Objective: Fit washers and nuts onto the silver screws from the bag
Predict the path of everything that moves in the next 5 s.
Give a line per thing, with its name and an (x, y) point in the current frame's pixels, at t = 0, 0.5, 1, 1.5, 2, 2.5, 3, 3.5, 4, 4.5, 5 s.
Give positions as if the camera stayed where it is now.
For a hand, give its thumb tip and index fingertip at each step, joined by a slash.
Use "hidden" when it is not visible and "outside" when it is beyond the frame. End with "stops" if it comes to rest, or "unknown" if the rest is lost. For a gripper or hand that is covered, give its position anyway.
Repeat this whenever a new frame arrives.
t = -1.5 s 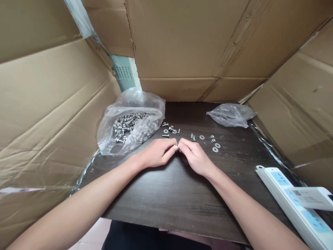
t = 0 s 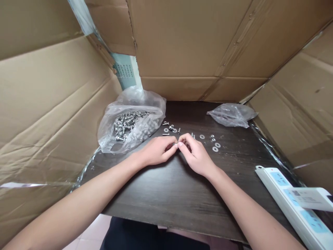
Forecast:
left hand: (178, 147)/(172, 151) (176, 146)/(176, 146) (178, 148)/(176, 151) (177, 146)/(174, 149) (176, 145)/(174, 149) stops

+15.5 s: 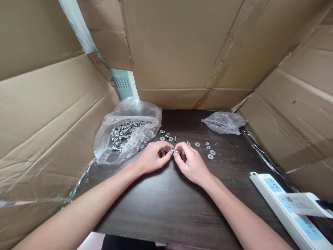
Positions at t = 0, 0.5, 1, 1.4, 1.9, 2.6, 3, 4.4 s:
right hand: (175, 153)/(175, 153) (175, 154)/(175, 152) (176, 151)/(175, 152) (178, 148)/(181, 158) (177, 150)/(177, 155) (177, 150)/(177, 154) (177, 148)/(180, 158) (178, 147)/(179, 157)

